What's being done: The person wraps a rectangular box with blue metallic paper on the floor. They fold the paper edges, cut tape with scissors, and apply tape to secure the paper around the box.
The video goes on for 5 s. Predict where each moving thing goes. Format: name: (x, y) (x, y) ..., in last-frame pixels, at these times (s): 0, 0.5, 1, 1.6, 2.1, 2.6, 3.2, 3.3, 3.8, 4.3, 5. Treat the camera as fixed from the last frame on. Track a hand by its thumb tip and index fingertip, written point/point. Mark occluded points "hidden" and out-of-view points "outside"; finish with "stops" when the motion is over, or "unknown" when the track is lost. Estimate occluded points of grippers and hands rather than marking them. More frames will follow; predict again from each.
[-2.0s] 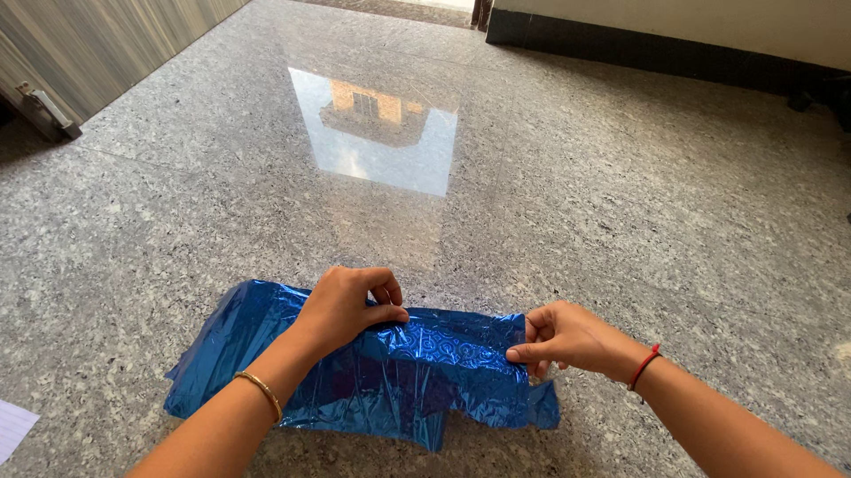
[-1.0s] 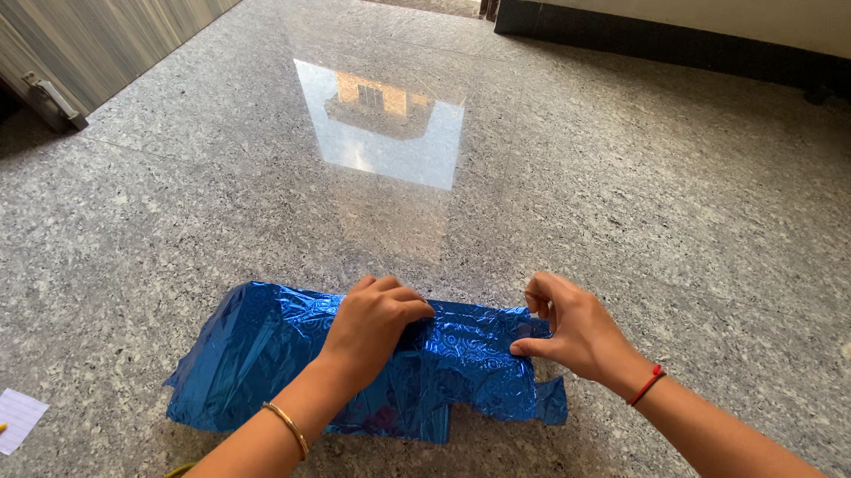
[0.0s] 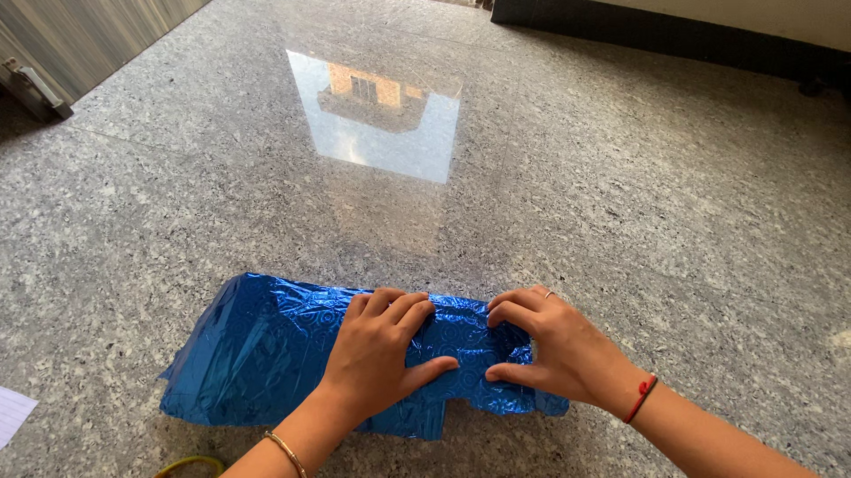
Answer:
loose sheet of blue metallic wrapping paper: (366, 353) (363, 354) (351, 344) (354, 344) (359, 349) (357, 352) (347, 357) (350, 356) (358, 365) (318, 365) (191, 415)
left hand: (453, 365)/(427, 305) (453, 392)/(426, 302) (433, 391)/(426, 299) (433, 398)/(429, 301) (428, 421)/(423, 303) (340, 368)/(290, 312) (219, 371)/(134, 386) (205, 372)/(151, 387) (206, 365)/(173, 345) (135, 352)/(79, 293) (17, 332)/outside
right hand: (489, 379)/(492, 326) (490, 397)/(483, 313) (496, 398)/(487, 314) (506, 403)/(490, 326) (492, 396)/(496, 326) (467, 334)/(467, 285) (426, 326)/(420, 286) (422, 327)/(417, 284) (414, 317)/(404, 294) (383, 324)/(379, 314) (276, 384)/(292, 373)

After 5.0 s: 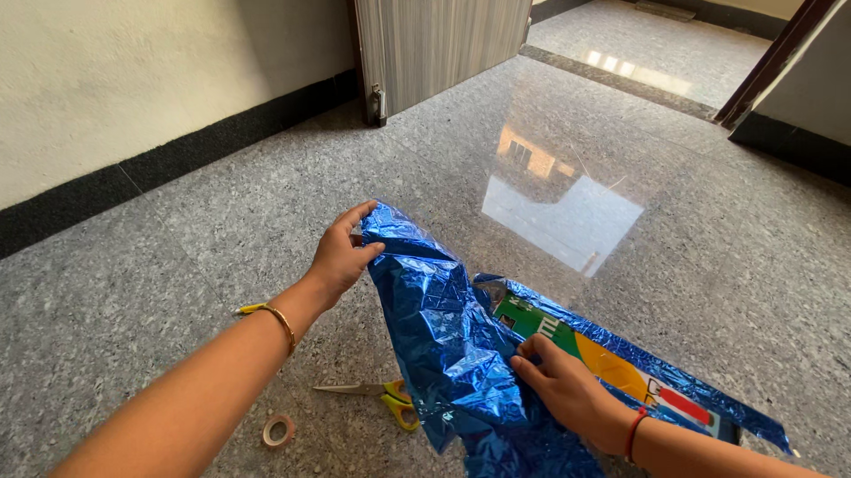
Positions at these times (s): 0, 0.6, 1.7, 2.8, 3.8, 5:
loose sheet of blue metallic wrapping paper: (449, 352) (424, 352) (389, 358) (377, 355) (360, 365) (360, 365)
scissors with yellow-green handles: (380, 390) (380, 390) (342, 393) (276, 397) (306, 397) (405, 442)
left hand: (384, 249)/(377, 202) (369, 269)/(348, 236) (323, 396)/(322, 382) (228, 406)/(237, 397) (256, 398)/(261, 394) (342, 419)/(342, 419)
right hand: (513, 360)/(518, 359) (464, 358)/(475, 354) (438, 365)/(448, 364) (415, 373)/(436, 360) (350, 424)/(349, 398) outside

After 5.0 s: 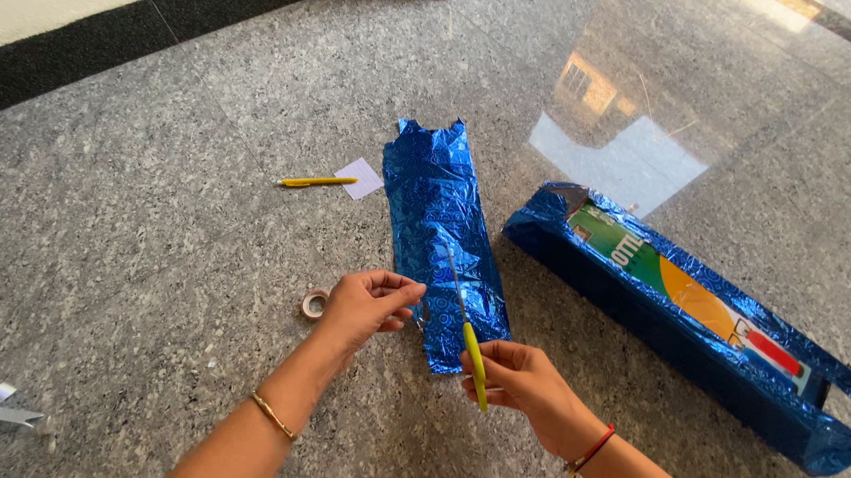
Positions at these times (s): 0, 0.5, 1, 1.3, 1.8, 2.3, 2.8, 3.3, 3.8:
scissors with yellow-green handles: (467, 323) (466, 346) (464, 393) (472, 428) (473, 460) (465, 446) (457, 430) (452, 414) (452, 412)
left hand: (417, 289)/(413, 290) (413, 325)/(412, 328) (425, 339)/(422, 349) (430, 349)/(427, 360) (428, 356)/(429, 365) (424, 353)/(424, 359) (429, 352)/(428, 360) (435, 350)/(434, 357) (437, 349)/(437, 356)
right hand: (472, 356)/(462, 364) (470, 366)/(466, 387) (471, 414)/(464, 439) (480, 452)/(472, 470) outside (471, 461)/outside (462, 442)/(454, 471) (459, 430)/(450, 455) (458, 428)/(450, 453)

